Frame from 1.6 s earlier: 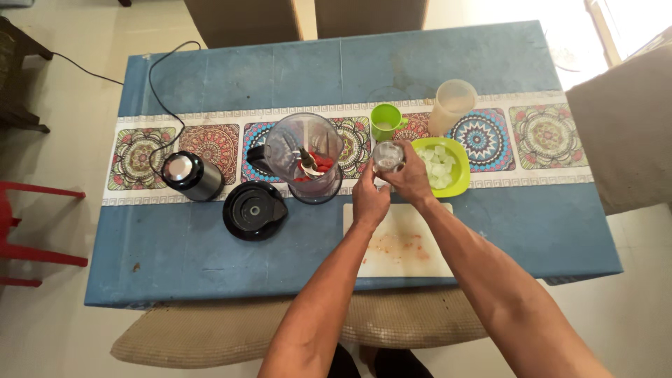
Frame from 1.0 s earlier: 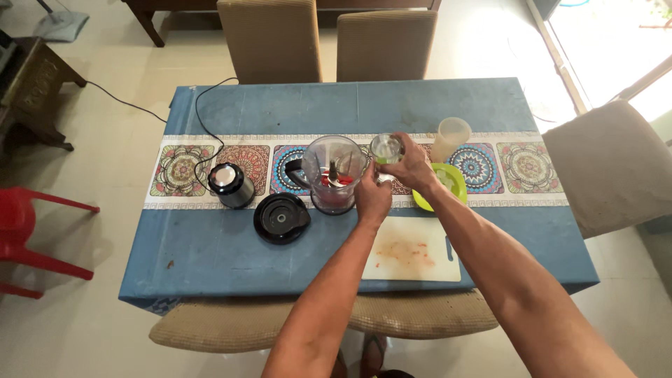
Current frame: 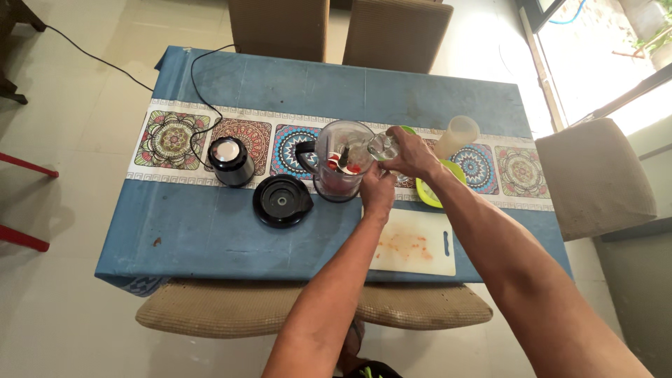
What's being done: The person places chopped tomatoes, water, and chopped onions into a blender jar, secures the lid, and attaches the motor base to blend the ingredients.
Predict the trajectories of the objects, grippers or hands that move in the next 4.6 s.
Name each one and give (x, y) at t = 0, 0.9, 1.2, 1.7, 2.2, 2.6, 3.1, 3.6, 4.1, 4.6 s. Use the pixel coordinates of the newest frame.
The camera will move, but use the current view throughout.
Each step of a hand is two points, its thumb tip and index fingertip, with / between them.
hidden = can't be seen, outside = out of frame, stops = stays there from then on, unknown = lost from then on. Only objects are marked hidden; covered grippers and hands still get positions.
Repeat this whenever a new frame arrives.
clear drinking glass: (383, 149) (375, 152) (375, 152) (372, 151) (368, 151) (362, 150) (360, 149) (366, 146) (388, 138) (417, 158)
left hand: (393, 174)/(390, 159) (390, 176)/(389, 162) (389, 175)/(387, 162) (387, 174)/(386, 162) (385, 171)/(385, 161) (381, 169)/(383, 159) (380, 169)/(381, 157) (380, 171)/(372, 155) (387, 168)/(377, 145) (413, 182)/(402, 155)
right hand: (381, 163)/(390, 133) (379, 165)/(382, 134) (378, 164)/(380, 133) (376, 165)/(379, 132) (374, 167)/(375, 134) (369, 173)/(367, 134) (366, 173)/(363, 138) (362, 160)/(363, 124) (382, 154)/(392, 120) (408, 167)/(424, 140)

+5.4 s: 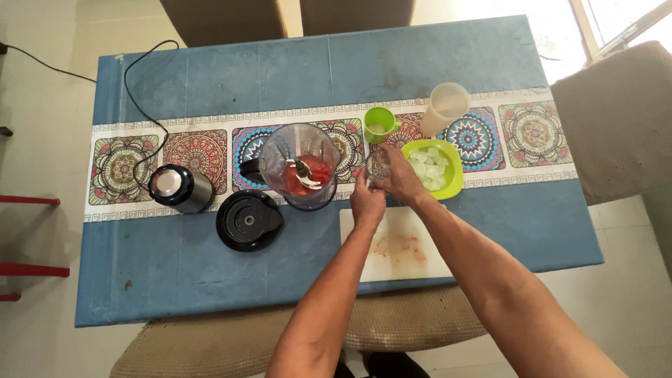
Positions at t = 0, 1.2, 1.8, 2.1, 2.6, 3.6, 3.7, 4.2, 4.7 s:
green plastic cup: (379, 124) (375, 127) (369, 110) (353, 123) (324, 142) (318, 126) (317, 125) (315, 126) (312, 131)
left hand: (380, 188)/(364, 166) (380, 152)/(359, 140) (386, 148)/(357, 124) (381, 159)/(344, 138) (359, 167)/(332, 143) (339, 173)/(335, 150) (340, 172)/(337, 151) (337, 178)/(330, 153) (332, 175)/(327, 148)
right hand: (373, 182)/(382, 144) (391, 135)/(393, 130) (389, 117)/(392, 114) (375, 127)/(380, 123) (342, 145)/(351, 140) (303, 158)/(306, 159) stops

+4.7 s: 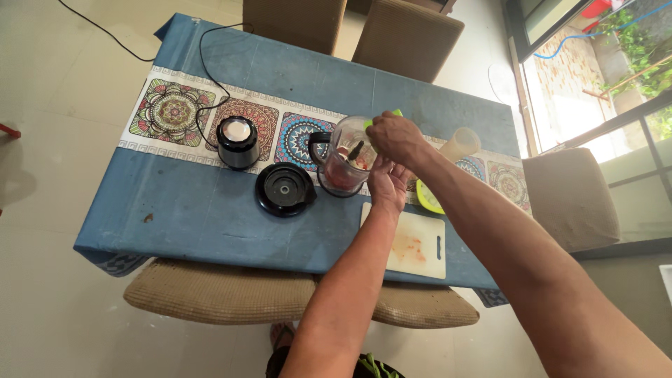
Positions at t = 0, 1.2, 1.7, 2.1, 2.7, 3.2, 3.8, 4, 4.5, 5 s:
green plastic cup: (388, 120) (409, 141) stops
lime green bowl: (430, 196) (430, 196) (430, 196) (429, 194) (431, 191) (451, 160) (409, 139) (405, 139) (396, 137) (396, 134)
translucent white chunks: (430, 194) (430, 194) (430, 194) (430, 194) (435, 188) (453, 160) (410, 141) (407, 141) (390, 145) (387, 145)
left hand: (391, 160)/(388, 141) (415, 160)/(413, 139) (415, 161)/(407, 144) (450, 190)/(451, 175) (437, 196)/(434, 186) (451, 175)/(451, 163) (401, 175)/(398, 160) (398, 179)/(397, 164) (397, 181)/(397, 172) (399, 180)/(401, 179)
right hand: (376, 140)/(377, 139) (422, 150)/(427, 147) (418, 157)/(422, 148) (457, 182)/(463, 171) (463, 198)/(461, 192) (491, 170)/(486, 161) (447, 146)/(445, 138) (441, 143)/(441, 133) (435, 135)/(432, 125) (435, 128)/(429, 120)

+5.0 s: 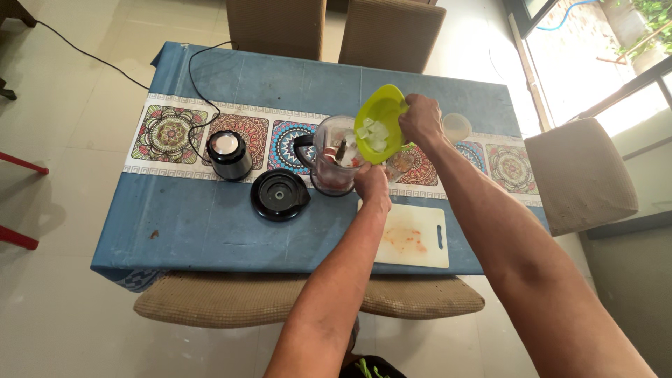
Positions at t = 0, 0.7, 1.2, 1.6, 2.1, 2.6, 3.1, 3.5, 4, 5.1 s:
lime green bowl: (380, 124) (367, 117) (364, 116) (391, 105) (459, 121) (457, 156) (437, 168) (433, 170) (433, 177) (433, 177)
translucent white chunks: (372, 135) (341, 150) stops
white cutting board: (403, 235) (403, 235) (403, 235) (403, 235) (403, 235) (403, 235) (403, 235) (403, 235) (409, 230) (429, 229)
left hand: (383, 167)/(385, 166) (385, 162)/(385, 161) (385, 160)/(381, 159) (383, 151)/(377, 137) (433, 146)/(426, 133) (441, 177)/(438, 161) (432, 183)/(429, 171) (424, 189)/(420, 178) (392, 205)/(377, 196) (391, 206)/(381, 196)
right hand: (408, 112)/(403, 105) (387, 107)/(382, 96) (382, 105)/(376, 94) (422, 101)/(422, 84) (490, 134)/(490, 123) (482, 166)/(480, 158) (460, 176)/(456, 169) (455, 178)/(461, 173) (454, 196)/(454, 202) (461, 204)/(466, 201)

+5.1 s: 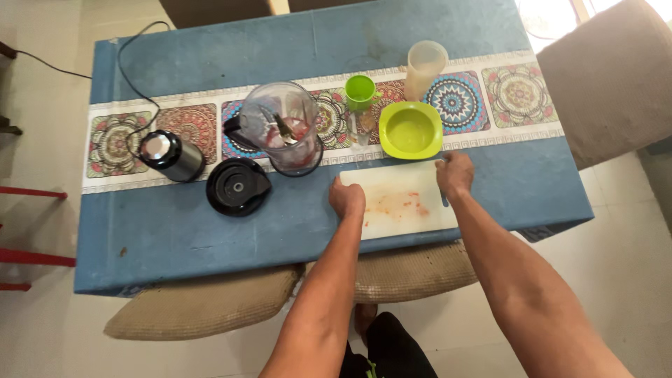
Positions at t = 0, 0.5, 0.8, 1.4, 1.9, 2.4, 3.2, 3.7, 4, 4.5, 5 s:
white cutting board: (400, 200) (384, 202) stops
black blender lid: (237, 187) (237, 187) (237, 187) (236, 191) (234, 188) (211, 159) (273, 118) (279, 119) stops
left hand: (348, 184)/(339, 174) (262, 158)/(253, 143) (215, 161)/(203, 146) (212, 195)/(197, 175) (198, 191)/(191, 178) (164, 165)/(162, 156) (234, 126)/(227, 109) (240, 122)/(237, 111) (243, 123)/(238, 111) (241, 122)/(236, 109) (248, 123)/(238, 110)
right hand: (437, 162)/(445, 157) (285, 149)/(284, 136) (232, 166)/(231, 155) (242, 191)/(250, 171) (240, 186)/(247, 168) (219, 155)/(228, 134) (286, 112)/(287, 92) (293, 109)/(295, 93) stops

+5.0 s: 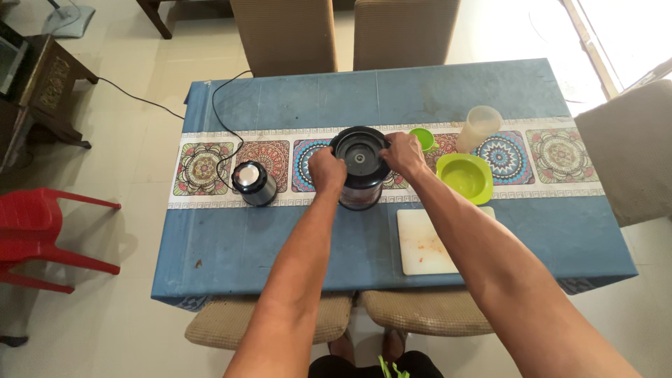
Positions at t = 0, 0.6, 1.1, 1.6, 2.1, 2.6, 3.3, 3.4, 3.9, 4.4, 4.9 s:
steel and black blender motor: (253, 183) (253, 183) (253, 183) (253, 183) (257, 181) (256, 186) (257, 184) (257, 185) (255, 177) (268, 139) (332, 128)
left hand: (340, 159)/(331, 148) (343, 162)/(332, 149) (345, 163)/(331, 150) (316, 162)/(304, 147) (239, 181)/(235, 163) (230, 190)/(226, 174) (232, 187)/(225, 169) (233, 187)/(227, 170) (227, 178)/(218, 161) (232, 140)/(226, 128) (301, 139)/(297, 120)
right hand: (382, 151)/(384, 139) (379, 157)/(388, 142) (382, 156)/(389, 140) (341, 153)/(343, 131) (260, 185)/(252, 155) (240, 193)/(228, 162) (243, 196)/(228, 164) (241, 193)/(230, 164) (234, 182)/(228, 153) (240, 147)/(239, 106) (306, 143)/(312, 93)

